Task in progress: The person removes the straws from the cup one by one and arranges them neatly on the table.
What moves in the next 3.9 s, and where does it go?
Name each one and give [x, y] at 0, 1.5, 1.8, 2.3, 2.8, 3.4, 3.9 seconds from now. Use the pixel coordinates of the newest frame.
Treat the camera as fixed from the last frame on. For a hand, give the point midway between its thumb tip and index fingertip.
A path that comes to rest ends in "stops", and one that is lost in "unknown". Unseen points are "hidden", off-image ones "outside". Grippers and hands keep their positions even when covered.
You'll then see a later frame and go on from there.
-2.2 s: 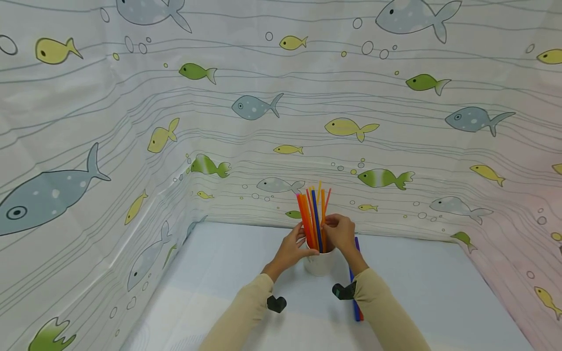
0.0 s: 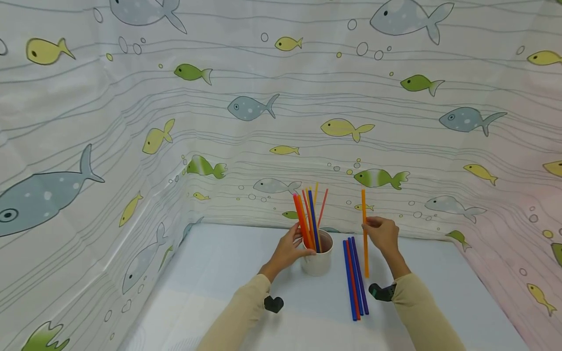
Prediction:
orange straw: [365, 234] [364, 268] [363, 270] stops
right hand: [361, 222] [359, 260] [360, 262] [360, 263] [355, 248] [332, 226] [311, 225]

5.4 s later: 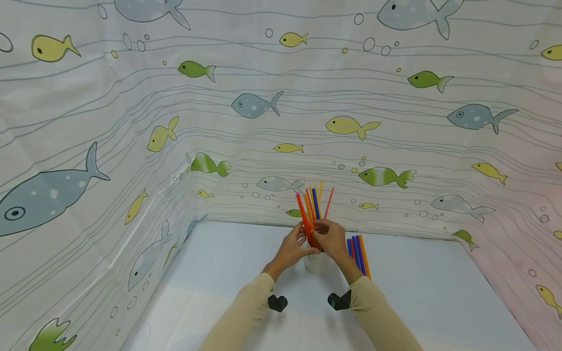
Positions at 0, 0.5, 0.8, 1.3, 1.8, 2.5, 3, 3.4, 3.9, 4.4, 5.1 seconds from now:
orange straw: [310, 222] [312, 223] [314, 221] [324, 214] [345, 199] [364, 225] [369, 246] [372, 258] [374, 265] [372, 269] [372, 271]
right hand: [307, 228] [309, 229] [310, 227] [318, 212] [340, 195] [360, 215] [364, 235] [366, 249] [368, 258] stops

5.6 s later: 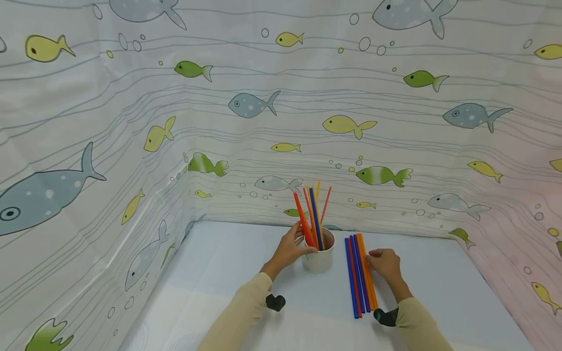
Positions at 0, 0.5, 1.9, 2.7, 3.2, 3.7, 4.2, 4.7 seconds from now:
red straw: [304, 220] [304, 220] [304, 221] [305, 221] [306, 220] [311, 213] [320, 208] [335, 196]
right hand: [364, 257] [350, 235] [299, 225] [298, 224] [299, 222] [303, 211] [314, 201] [330, 187]

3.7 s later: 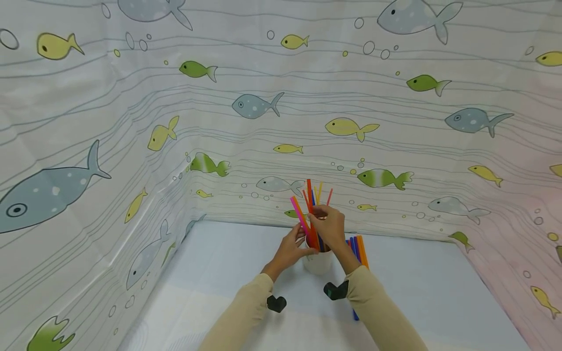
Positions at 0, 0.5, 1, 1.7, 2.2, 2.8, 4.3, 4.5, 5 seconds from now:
red straw: [313, 214] [322, 209] [337, 198] [355, 218] [367, 236] [373, 254] [374, 270] stops
right hand: [305, 212] [317, 202] [332, 189] [350, 205] [361, 222] [367, 242] [368, 261] stops

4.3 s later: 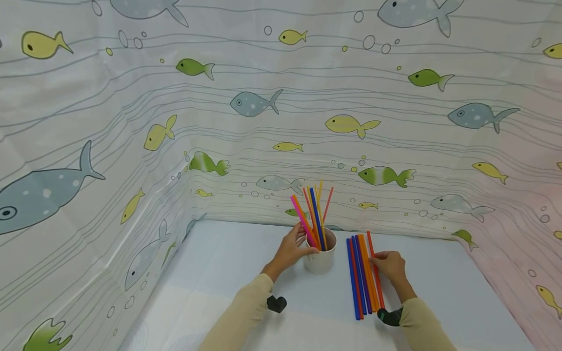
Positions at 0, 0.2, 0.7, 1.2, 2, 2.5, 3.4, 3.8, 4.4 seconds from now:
right hand: [370, 260] [369, 260] [369, 261] [369, 262] [353, 237] [331, 225] [313, 222] [309, 224] [308, 225]

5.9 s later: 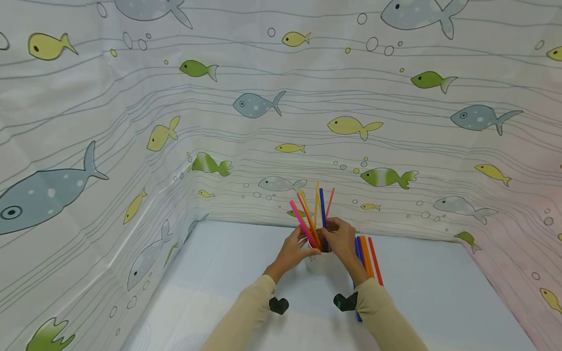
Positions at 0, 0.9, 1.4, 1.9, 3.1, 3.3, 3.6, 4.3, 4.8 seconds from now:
blue straw: [324, 220] [342, 202] [361, 198] [370, 221] [386, 260] [386, 263] [386, 267] [385, 272] [385, 274]
right hand: [318, 225] [335, 201] [356, 197] [366, 214] [380, 251] [380, 256] [380, 259] [379, 267] [379, 268]

